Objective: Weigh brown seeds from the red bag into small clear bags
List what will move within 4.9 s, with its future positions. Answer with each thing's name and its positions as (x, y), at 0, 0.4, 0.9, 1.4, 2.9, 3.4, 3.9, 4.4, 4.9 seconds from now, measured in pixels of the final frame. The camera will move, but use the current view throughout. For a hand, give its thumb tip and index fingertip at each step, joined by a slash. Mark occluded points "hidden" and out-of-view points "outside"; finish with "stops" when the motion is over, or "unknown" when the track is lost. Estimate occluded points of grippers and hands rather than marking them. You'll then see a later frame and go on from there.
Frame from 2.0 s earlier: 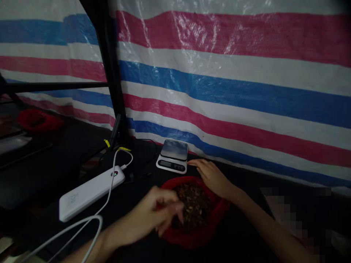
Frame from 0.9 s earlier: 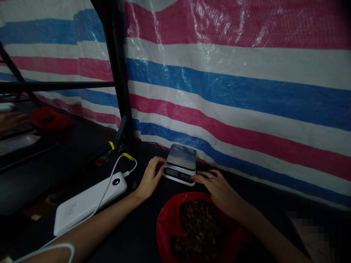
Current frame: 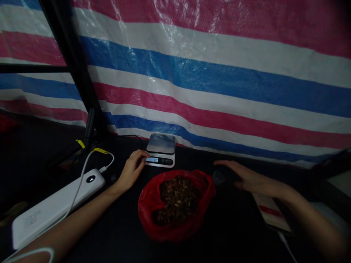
small clear plastic cup: (218, 178) (215, 175) (205, 187) (188, 192) (206, 168) stops
small clear zip bag: hidden hidden hidden hidden hidden (318, 219) (250, 173) (177, 124) (178, 135)
left hand: (146, 158)/(150, 159) (147, 160)/(151, 161) (153, 172)/(151, 175) (160, 194)/(166, 193) (144, 174)/(143, 179) (143, 147)/(144, 156) (159, 128)/(160, 136) (184, 129)/(183, 132) (186, 132)/(183, 136)
right hand: (234, 183)/(214, 164) (215, 180)/(208, 169) (206, 194)/(196, 179) (190, 196)/(181, 188) (207, 173)/(208, 161) (328, 226)/(323, 221) unknown

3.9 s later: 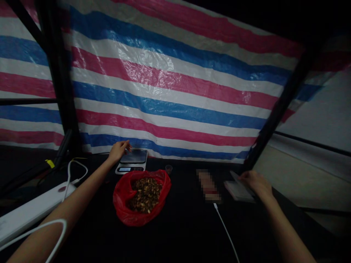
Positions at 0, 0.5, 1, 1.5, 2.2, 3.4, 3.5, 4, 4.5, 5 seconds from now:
small clear plastic cup: (168, 169) (168, 169) (168, 169) (168, 169) (168, 169) (168, 169) (168, 169) (168, 169) (163, 158) (157, 148)
small clear zip bag: (191, 164) (142, 136) (143, 143) (145, 146) (151, 146) (148, 145) (147, 146) (141, 148) (139, 151) (137, 149)
left hand: (131, 140)/(132, 148) (146, 138)/(147, 141) (147, 140)/(147, 144) (148, 140)/(148, 146) (149, 147)/(148, 152) (153, 153)/(152, 138) (153, 154)/(152, 139) (148, 152)/(146, 142) (143, 152)/(141, 148) (142, 148)/(142, 145)

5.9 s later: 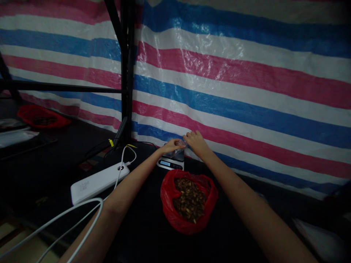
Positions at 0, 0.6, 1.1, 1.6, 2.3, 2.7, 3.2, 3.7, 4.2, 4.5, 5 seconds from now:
small clear plastic cup: (186, 141) (197, 175) (189, 185) (193, 193) (197, 166) (192, 147) (185, 141) (192, 138) (198, 185) (192, 191) (197, 197)
left hand: (186, 147)/(184, 145) (182, 148)/(179, 138) (179, 190)/(172, 192) (178, 174)/(175, 179) (178, 155)/(177, 148) (180, 148)/(180, 148) (182, 148)/(182, 147) (178, 146)/(178, 144) (180, 158)/(168, 165) (180, 212)/(163, 223) (184, 199)/(178, 208)
right hand: (188, 140)/(185, 139) (201, 176)/(194, 172) (192, 184)/(188, 184) (190, 200)/(184, 189) (197, 171)/(193, 162) (190, 151)/(189, 144) (187, 141)/(184, 138) (195, 140)/(190, 137) (201, 186)/(196, 186) (195, 194)/(190, 194) (195, 205)/(190, 193)

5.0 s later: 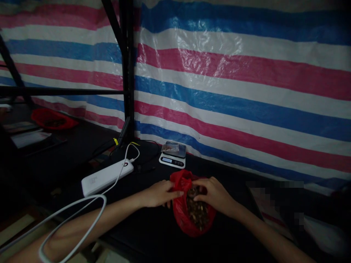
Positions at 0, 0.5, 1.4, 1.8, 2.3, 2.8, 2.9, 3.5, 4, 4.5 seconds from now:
small clear plastic cup: (197, 191) (201, 176) (188, 141) (184, 141) (196, 182) (186, 183) (188, 185) (197, 178) (196, 154) (185, 137)
left hand: (184, 193)/(179, 201) (176, 153)/(175, 143) (184, 147)/(186, 145) (183, 146)/(185, 144) (183, 146)/(181, 139) (178, 202)/(166, 213) (178, 194)/(175, 203) (172, 151)/(171, 146) (179, 152)/(179, 148) (180, 145)/(183, 141)
right hand: (195, 199)/(191, 188) (200, 183)/(196, 172) (188, 143)/(186, 138) (187, 140)/(185, 139) (200, 181)/(196, 179) (191, 185)/(186, 184) (192, 189)/(186, 187) (198, 185)/(192, 174) (196, 160)/(192, 153) (187, 140)/(183, 136)

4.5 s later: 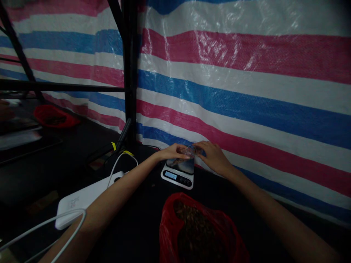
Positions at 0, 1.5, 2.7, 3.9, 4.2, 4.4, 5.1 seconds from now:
small clear plastic cup: (196, 150) (206, 184) (223, 221) (215, 195) stops
small clear zip bag: (183, 156) (182, 163) (180, 160) (206, 166) (209, 166) (206, 165) (204, 168)
left hand: (189, 159)/(193, 153) (188, 160)/(190, 151) (199, 193)/(190, 184) (202, 152)/(203, 156) (203, 154)/(201, 154) (202, 155)/(201, 157) (202, 154)/(202, 157)
right hand: (198, 153)/(193, 146) (205, 186)/(209, 177) (226, 226)/(219, 202) (215, 158)/(211, 159) (216, 159)/(212, 160) (214, 159)/(211, 159) (213, 161)/(211, 161)

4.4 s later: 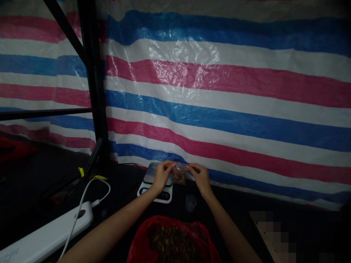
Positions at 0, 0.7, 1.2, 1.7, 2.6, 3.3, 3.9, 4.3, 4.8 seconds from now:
small clear zip bag: (180, 174) (178, 177) (178, 181) (178, 183) (179, 183) (181, 185) (181, 182) (207, 187) (216, 208)
left hand: (176, 164)/(176, 166) (175, 163)/(177, 166) (178, 168)/(179, 170) (180, 171)/(181, 172) (179, 172)/(182, 175) (183, 172)/(182, 172) (183, 173)/(183, 174) (179, 166)/(179, 152) (180, 165)/(181, 161)
right hand: (187, 166)/(185, 167) (187, 168)/(185, 169) (185, 170)/(184, 171) (184, 173)/(182, 173) (183, 174)/(183, 173) (180, 182)/(178, 177) (181, 181)/(180, 175) (209, 185)/(204, 184) outside

